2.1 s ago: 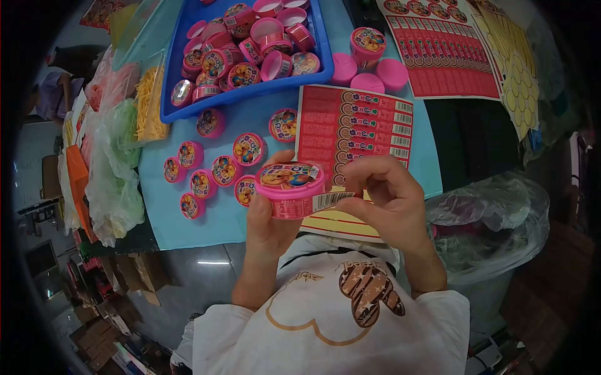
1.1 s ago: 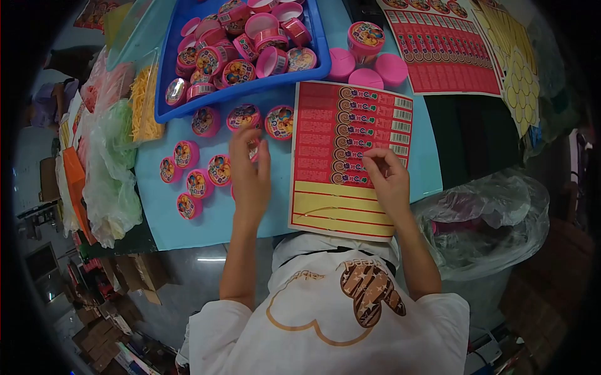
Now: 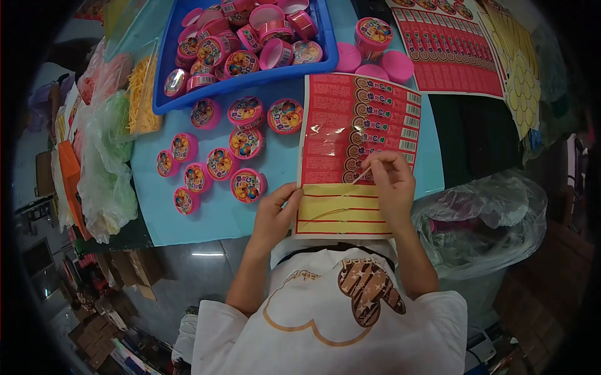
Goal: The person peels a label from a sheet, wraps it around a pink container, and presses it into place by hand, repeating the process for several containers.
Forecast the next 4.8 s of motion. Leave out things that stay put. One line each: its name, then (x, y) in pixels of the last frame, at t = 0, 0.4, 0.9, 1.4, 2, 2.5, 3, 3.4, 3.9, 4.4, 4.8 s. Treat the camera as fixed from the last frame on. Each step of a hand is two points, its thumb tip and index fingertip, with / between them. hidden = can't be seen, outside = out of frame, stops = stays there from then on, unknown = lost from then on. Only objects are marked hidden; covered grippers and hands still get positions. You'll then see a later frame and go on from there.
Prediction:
red and yellow label sheet: (358, 157) (363, 159) (368, 161) (368, 160) (370, 160) (366, 157) (363, 147) (351, 149) stops
red label strip: (354, 176) (364, 179) (364, 179) (364, 179) (369, 181) (368, 177) (363, 165) (467, 172) (316, 231) (327, 191) (368, 161)
left hand: (300, 195)/(304, 189) (305, 189)/(314, 179) (314, 199)/(320, 187) (315, 199)/(319, 188) (317, 202)/(321, 190) (316, 201)/(320, 186) (306, 188)/(310, 174) (291, 179)/(285, 163) (325, 251)/(325, 220) (215, 188)/(203, 175) (227, 184)/(221, 155)
right hand: (366, 166)/(366, 163) (322, 203)/(323, 194) (331, 190)/(331, 181) (333, 190)/(333, 180) (338, 197)/(336, 184) (343, 189)/(342, 181) (360, 172)/(362, 164) (517, 165)/(515, 156) (329, 238)/(331, 235) (350, 191)/(346, 184) (392, 178)/(387, 164)

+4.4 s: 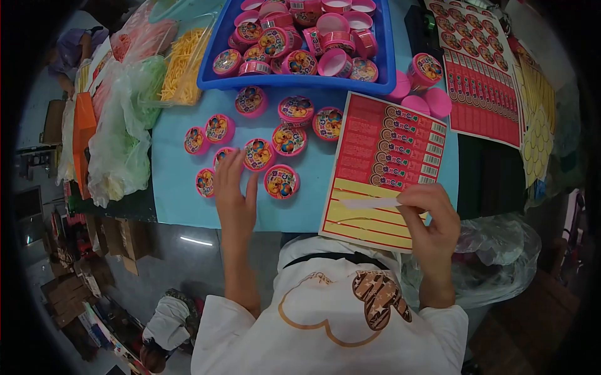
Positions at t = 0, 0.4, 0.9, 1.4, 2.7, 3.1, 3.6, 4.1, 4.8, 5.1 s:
pink container with cartoon lid: (258, 155) (259, 154) (340, 207) (364, 208) (372, 189) (373, 183) (357, 197) (378, 195) (363, 209) (253, 130)
red label strip: (385, 202) (422, 183) (358, 254) (370, 238) (366, 205) (377, 208) (372, 223) (376, 206) (370, 224) hidden
left hand: (256, 177)/(248, 161) (261, 176)/(263, 146) (316, 208)/(344, 168) (340, 203)/(362, 165) (365, 201)/(343, 143) (388, 214)/(354, 144) (359, 216)/(345, 159) (351, 175)/(373, 155) (320, 202)/(375, 180) (260, 134)/(248, 132)
right hand: (398, 206)/(400, 200) (435, 201)/(438, 189) (387, 250)/(401, 221) (387, 242)/(403, 195) (387, 226)/(402, 191) (389, 219)/(402, 186) (412, 223)/(420, 197) (401, 217)/(414, 183) (396, 223)/(419, 197) (406, 173)/(410, 167)

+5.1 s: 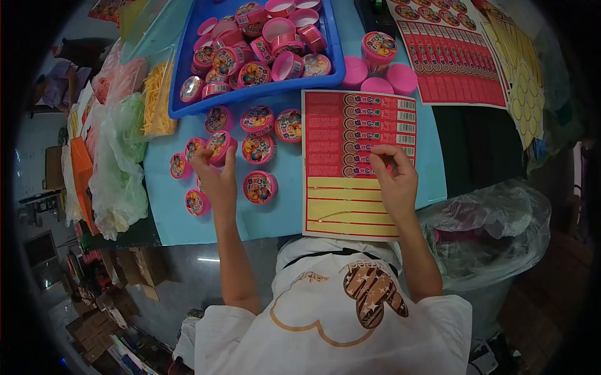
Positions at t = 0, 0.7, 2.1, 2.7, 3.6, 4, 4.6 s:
red label strip: (357, 172) (357, 172) (363, 182) (367, 184) (392, 170) (560, 228) (282, 212)
left hand: (223, 150)/(214, 151) (315, 194)/(315, 189) (318, 223)/(319, 214) (322, 234)/(326, 222) (313, 209)/(313, 199) (296, 182)/(288, 168) (252, 227)/(250, 216)
right hand: (372, 159)/(374, 151) (326, 188)/(327, 181) (337, 217)/(336, 202) (347, 219)/(342, 212) (414, 160)/(416, 157) (561, 231)/(566, 214) (332, 219)/(325, 203)

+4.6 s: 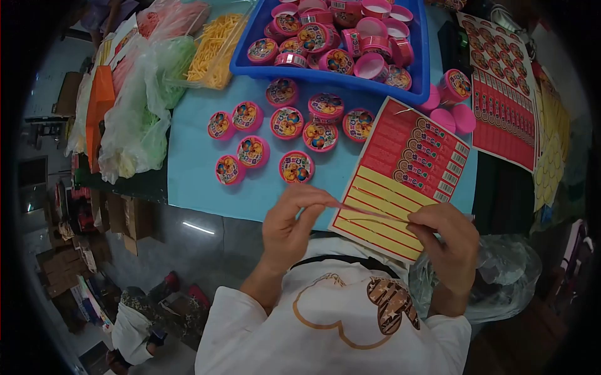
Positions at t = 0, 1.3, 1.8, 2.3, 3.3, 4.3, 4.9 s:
pink container with cartoon lid: (253, 151) (386, 210) (387, 205) (389, 201) (369, 203) (372, 212) (258, 144)
red label strip: (372, 213) (383, 238) (392, 230) (396, 229) (384, 229) (389, 237) hidden
left hand: (328, 219)/(332, 207) (391, 233)/(377, 167) (394, 250)/(383, 167) (361, 186)/(356, 145) (361, 206)/(392, 166) (357, 209)/(410, 190) (281, 144)/(269, 134)
right hand: (408, 230)/(412, 214) (409, 243)/(414, 235) (417, 234)/(426, 229) (409, 232)/(427, 223) (424, 224)/(435, 211) (413, 238)/(443, 205) (421, 179)/(422, 175)

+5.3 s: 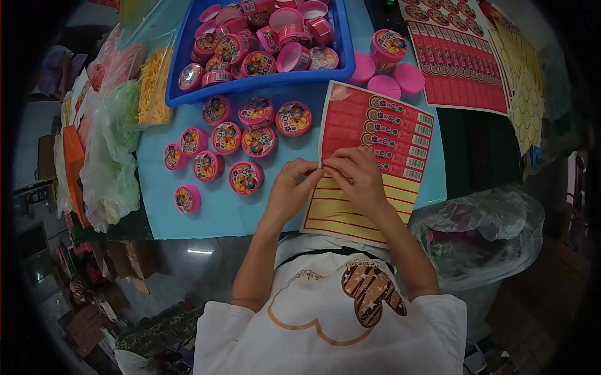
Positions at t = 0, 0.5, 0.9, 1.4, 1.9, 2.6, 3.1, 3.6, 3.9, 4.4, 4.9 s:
pink container with cartoon lid: (187, 199) (187, 199) (187, 199) (187, 199) (187, 199) (187, 199) (235, 211) (275, 219) (278, 218) (279, 212) (284, 197)
red and yellow label sheet: (369, 164) (371, 167) (372, 169) (364, 163) (350, 169) (354, 163) stops
red label strip: (370, 164) (371, 168) (373, 178) (424, 165) (505, 202) (272, 186) (279, 217) (286, 251) (291, 243) (308, 234) (306, 222)
left hand: (318, 174)/(317, 168) (321, 195)/(320, 188) (321, 212)/(324, 205) (305, 185)/(302, 160) (293, 173)/(282, 148) (188, 208)/(162, 201) (258, 230)/(219, 191) (238, 231)/(274, 187) (241, 225)/(274, 189) (252, 260)/(246, 154) (281, 241)/(242, 151)
right hand: (332, 170)/(333, 162) (340, 187)/(341, 180) (344, 204)/(345, 197) (463, 173)/(461, 161) (495, 226)/(505, 208) (279, 215)/(275, 204) (283, 295)/(276, 288) (304, 255)/(307, 242) (311, 243)/(318, 233) (313, 233)/(329, 217) (317, 220)/(330, 205)

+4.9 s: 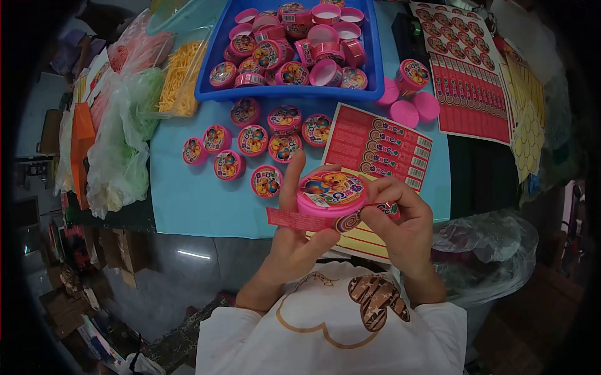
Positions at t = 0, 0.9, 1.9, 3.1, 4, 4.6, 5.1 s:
pink container with cartoon lid: (332, 197) (305, 196) (320, 201) (207, 182) stops
red and yellow label sheet: (373, 178) (373, 178) (373, 178) (373, 178) (391, 189) (388, 189) (383, 186)
red label strip: (345, 222) (330, 219) (345, 225) hidden hidden hidden hidden
left hand: (334, 234)/(293, 151) (326, 217)/(284, 161) (339, 217)/(314, 165) (330, 177)/(320, 158) (351, 213)/(351, 207) stops
right hand: (358, 220)/(371, 208) (353, 219)/(363, 207) (371, 231)/(376, 214) (380, 170)/(380, 166) (370, 206)/(377, 192) (373, 206)/(377, 199) (379, 207)/(382, 193)

